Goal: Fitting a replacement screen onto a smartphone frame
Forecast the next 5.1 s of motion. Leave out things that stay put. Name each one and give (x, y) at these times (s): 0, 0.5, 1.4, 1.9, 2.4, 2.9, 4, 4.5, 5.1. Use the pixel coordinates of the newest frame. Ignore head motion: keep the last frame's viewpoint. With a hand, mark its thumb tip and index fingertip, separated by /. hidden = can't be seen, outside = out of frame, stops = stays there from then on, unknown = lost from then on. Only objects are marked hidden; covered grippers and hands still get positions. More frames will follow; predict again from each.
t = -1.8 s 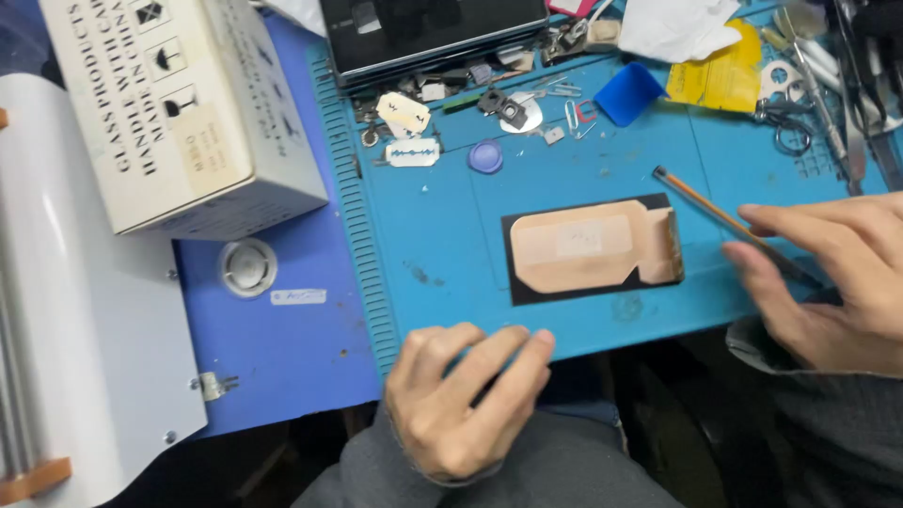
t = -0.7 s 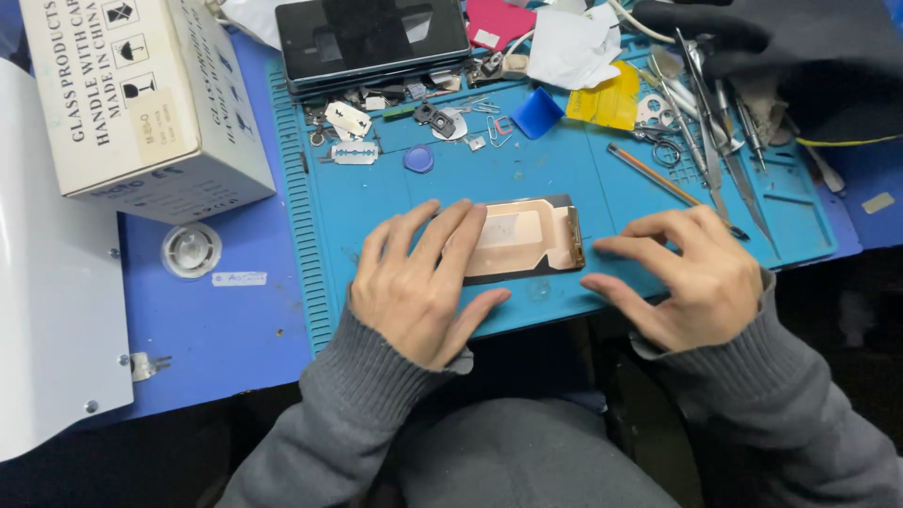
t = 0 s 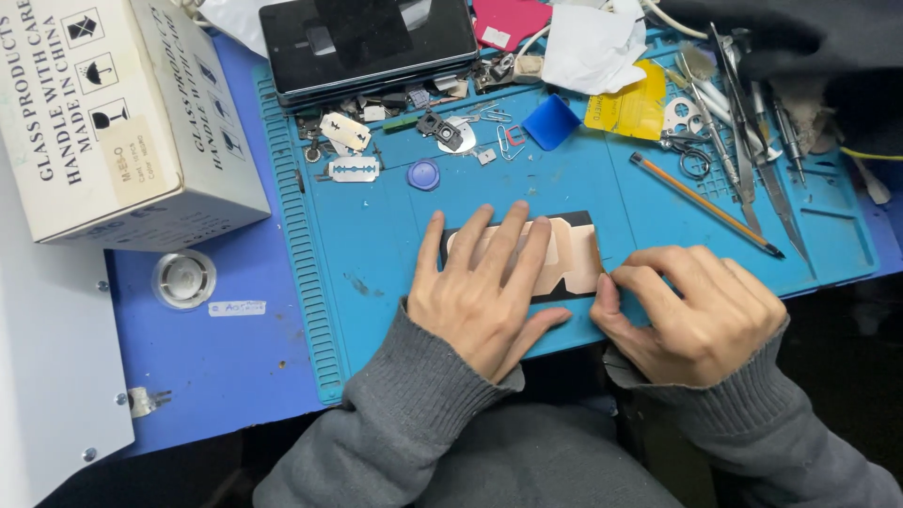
black phone display panel with copper backing: (525, 260) (542, 263) (524, 255) (530, 257) (547, 219) (553, 241) (552, 257) (546, 259) (555, 263)
left hand: (573, 307)/(541, 224) (580, 305)/(559, 204) (459, 282)/(454, 267) (438, 279)/(463, 248) (449, 290)/(369, 202) (462, 237)/(463, 218) (453, 225)/(465, 217) (454, 243)/(469, 209) (456, 242)/(465, 207)
right hand: (609, 261)/(624, 285) (615, 265)/(626, 283) (661, 266)/(675, 195) (527, 258)/(525, 222) (540, 240)/(557, 206) (534, 288)/(557, 226) (545, 195)/(534, 196) (533, 188)/(532, 205) (532, 209)/(539, 205)

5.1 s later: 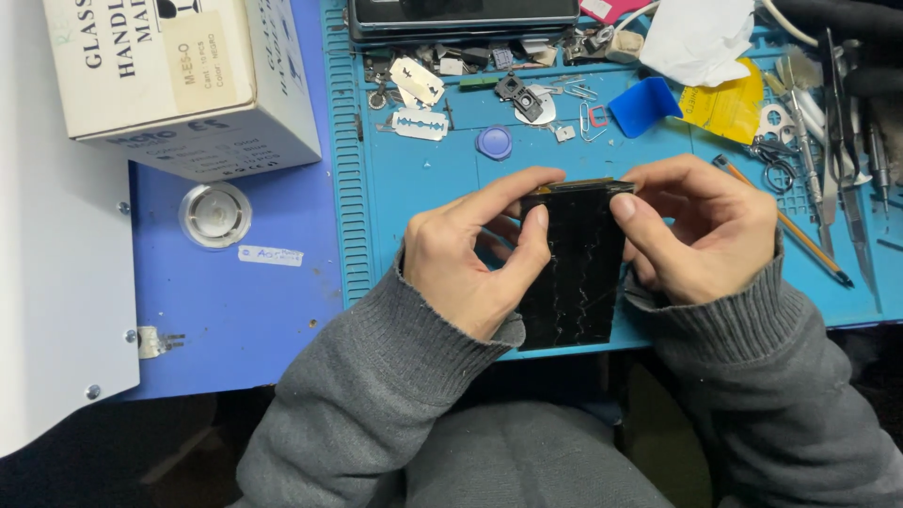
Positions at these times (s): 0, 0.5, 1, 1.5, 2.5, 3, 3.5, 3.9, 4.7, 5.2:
black phone display panel with copper backing: (576, 264) (576, 277) (575, 277) (574, 277) (577, 283) (583, 262) (575, 268) (578, 287) (582, 281) (581, 267)
left hand: (541, 216)/(559, 178) (542, 217)/(563, 175) (545, 223)/(566, 187) (542, 222)/(565, 183) (544, 222)/(565, 179) (534, 196)/(566, 147) (521, 202)/(566, 157) (557, 213)/(566, 200) (563, 217)/(573, 200) (557, 214)/(563, 187)
right hand: (616, 195)/(622, 192) (620, 189)/(614, 200) (623, 190)/(619, 206) (617, 189)/(614, 207) outside unknown

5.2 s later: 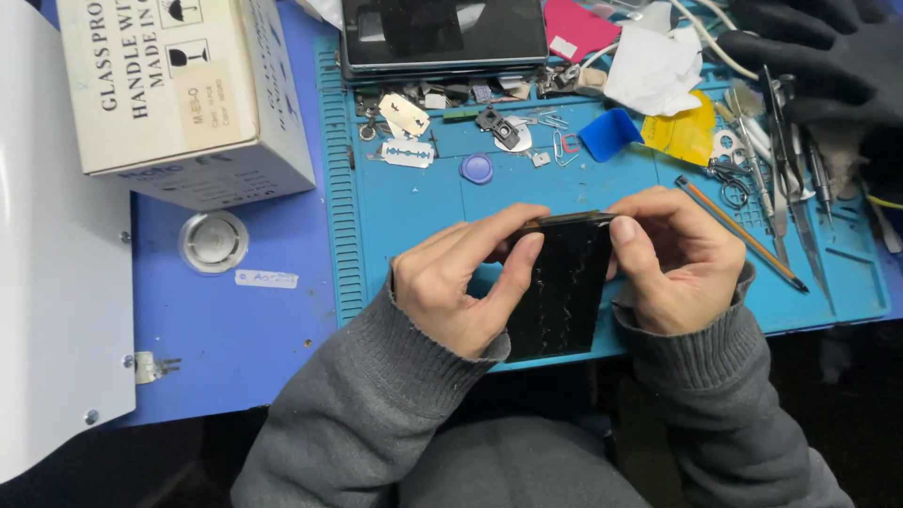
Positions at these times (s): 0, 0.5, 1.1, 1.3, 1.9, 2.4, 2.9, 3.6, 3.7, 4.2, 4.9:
right hand: (619, 217)/(611, 217) (617, 222)/(612, 216) (624, 220)/(621, 219) (601, 215)/(607, 220) (611, 221)/(611, 226) (615, 226)/(613, 224) (621, 225)/(614, 223) (608, 210)/(605, 231) (606, 220)/(606, 227) (607, 227)/(604, 230) (625, 229)/(603, 234)

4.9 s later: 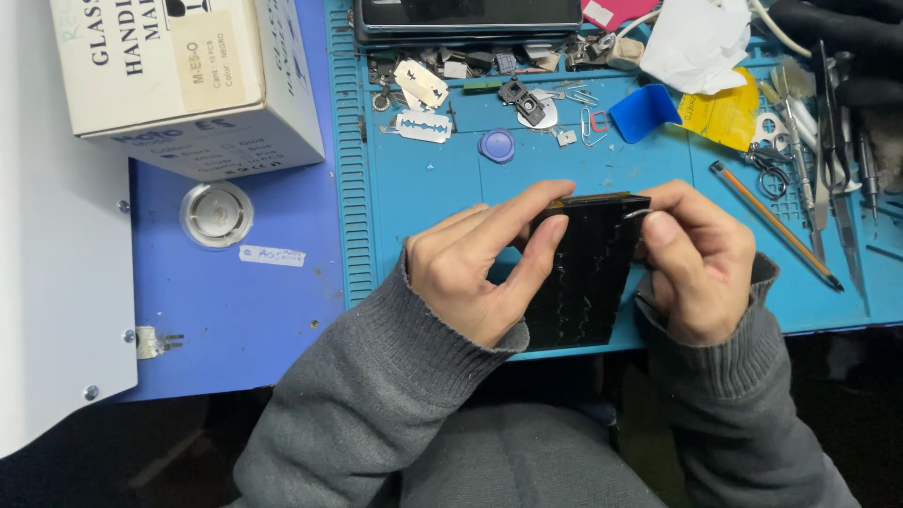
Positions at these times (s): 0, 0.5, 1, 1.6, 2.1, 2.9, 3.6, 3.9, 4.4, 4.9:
right hand: (656, 216)/(629, 220) (652, 219)/(633, 210) (650, 219)/(642, 214) (645, 222)/(637, 214) (643, 220)/(632, 216) (657, 201)/(631, 222) (630, 215)/(627, 223) (651, 225)/(633, 223) (632, 235)/(627, 221) (645, 223)/(634, 221)

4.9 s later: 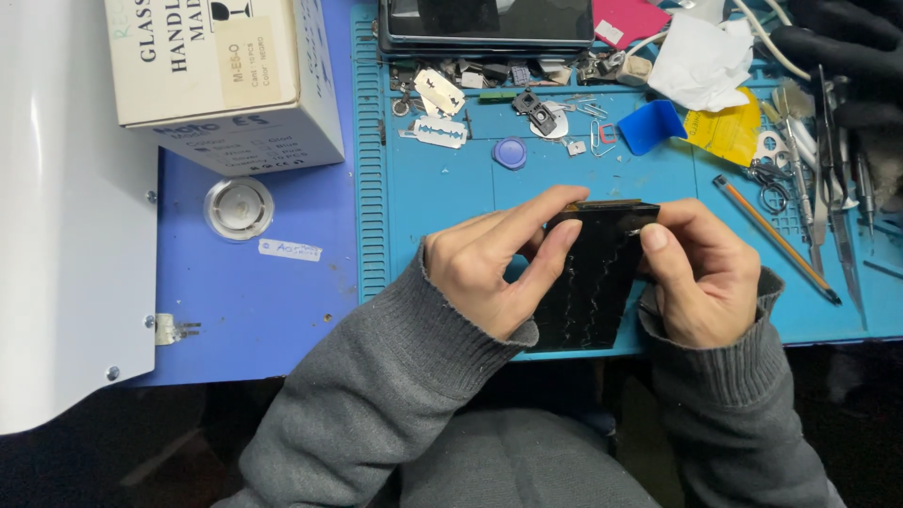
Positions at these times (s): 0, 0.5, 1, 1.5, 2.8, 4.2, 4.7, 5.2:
right hand: (652, 230)/(642, 229) (653, 221)/(646, 241) (653, 235)/(640, 227) (642, 211)/(647, 254) (631, 248)/(623, 230) (650, 238)/(638, 230) (649, 216)/(646, 250) (646, 242)/(636, 233)

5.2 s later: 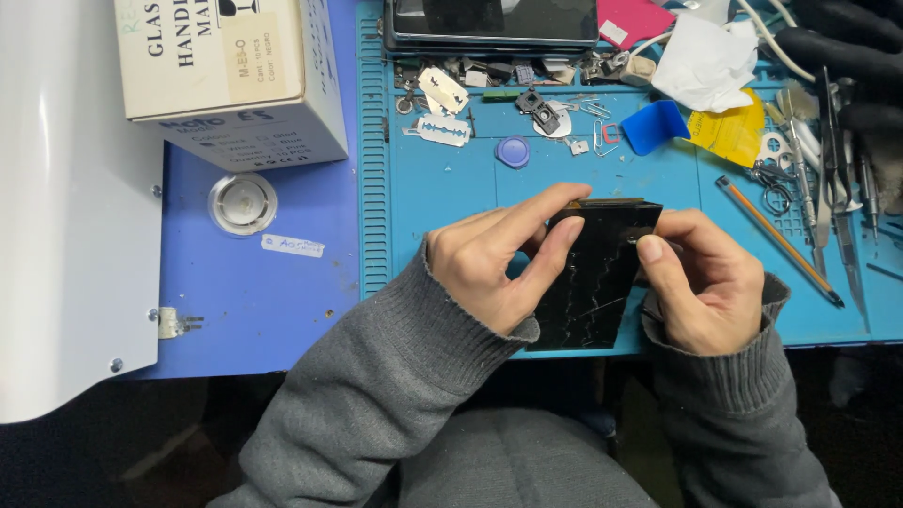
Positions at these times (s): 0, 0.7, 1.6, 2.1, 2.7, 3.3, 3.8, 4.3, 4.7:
right hand: (650, 241)/(639, 233) (640, 236)/(637, 243) (634, 250)/(628, 233) (632, 246)/(631, 242) (628, 251)/(625, 242) (627, 254)/(616, 233) (624, 251)/(626, 251) (636, 234)/(638, 243) (684, 231)/(650, 231)

